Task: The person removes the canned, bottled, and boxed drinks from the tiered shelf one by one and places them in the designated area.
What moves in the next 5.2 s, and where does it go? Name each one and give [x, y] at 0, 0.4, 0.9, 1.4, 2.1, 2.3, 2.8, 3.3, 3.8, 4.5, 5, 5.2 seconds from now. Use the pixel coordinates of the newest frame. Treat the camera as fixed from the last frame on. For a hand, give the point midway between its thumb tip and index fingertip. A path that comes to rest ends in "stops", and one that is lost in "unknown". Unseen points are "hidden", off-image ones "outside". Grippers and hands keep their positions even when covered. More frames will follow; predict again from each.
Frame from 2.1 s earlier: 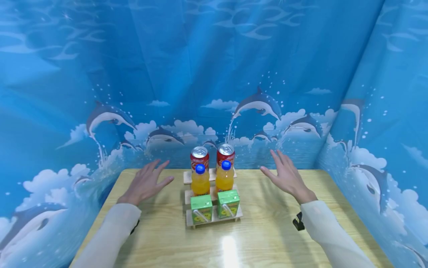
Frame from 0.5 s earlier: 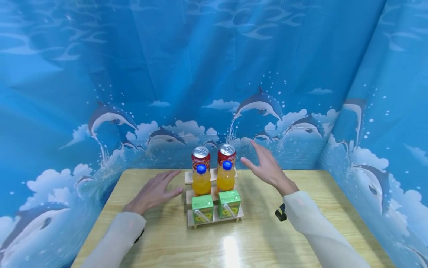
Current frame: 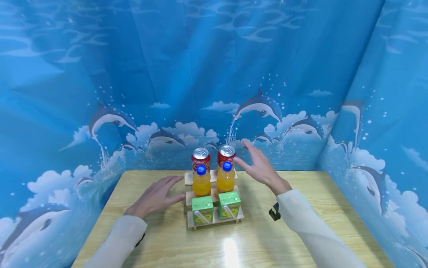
red Coca-Cola can with yellow band: [226, 159] [226, 159] [226, 159] [226, 159] [226, 158] [226, 158] [227, 159] [237, 156] [255, 157] [282, 162] [292, 168] [296, 169]
left hand: [184, 186] [186, 190] [189, 194] [190, 197] stops
right hand: [238, 149] [232, 149] [228, 149] [225, 148] [223, 151] [223, 152] [224, 152] [235, 146] [255, 146] [283, 151] [295, 156] [298, 158]

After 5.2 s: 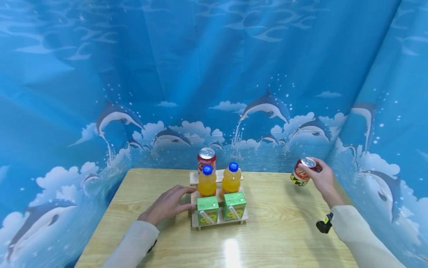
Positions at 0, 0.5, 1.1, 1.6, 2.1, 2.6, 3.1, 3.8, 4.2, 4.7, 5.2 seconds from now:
red Coca-Cola can with yellow band: [303, 171] [308, 176] [308, 180] [310, 183] stops
right hand: [305, 160] [311, 166] [312, 170] [315, 173] [315, 174] [312, 167] [303, 158] [281, 150] [269, 149] [254, 145] [243, 139]

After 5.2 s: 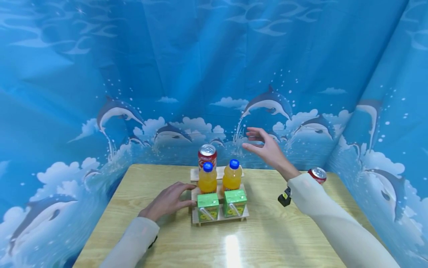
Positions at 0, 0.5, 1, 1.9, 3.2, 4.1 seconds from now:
right hand: [245, 136] [234, 135] [223, 136] [209, 144] [204, 152] [204, 153]

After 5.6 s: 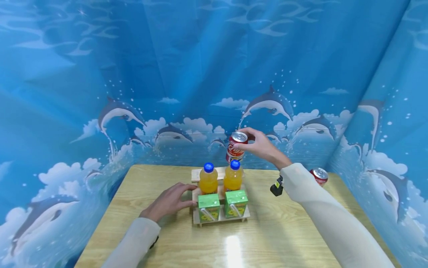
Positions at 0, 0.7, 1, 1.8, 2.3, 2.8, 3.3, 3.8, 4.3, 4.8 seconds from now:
red Coca-Cola can with white band: [236, 147] [250, 153] [255, 154] [271, 160] [281, 164] [287, 170] [289, 175] [290, 179] stops
right hand: [235, 139] [249, 143] [254, 145] [271, 149] [283, 153] [289, 160] [291, 164] [292, 167] stops

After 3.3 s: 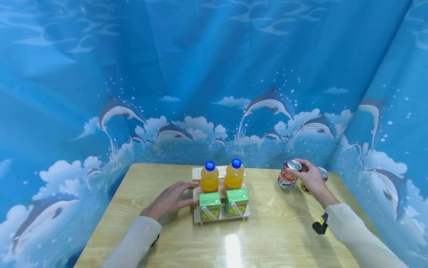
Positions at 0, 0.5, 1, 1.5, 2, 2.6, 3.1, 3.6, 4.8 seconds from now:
right hand: [291, 163] [293, 167] [292, 168] [292, 169] [292, 169] [292, 158] [284, 155] [273, 155] [246, 162]

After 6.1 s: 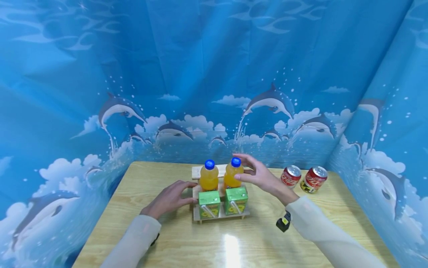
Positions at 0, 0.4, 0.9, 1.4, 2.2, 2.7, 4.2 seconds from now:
orange soda bottle with blue cap: [233, 174] [234, 174] [234, 174] [235, 173] [246, 169] [254, 164] [271, 167]
right hand: [234, 165] [232, 168] [232, 169] [233, 168] [246, 160] [255, 155] [272, 158]

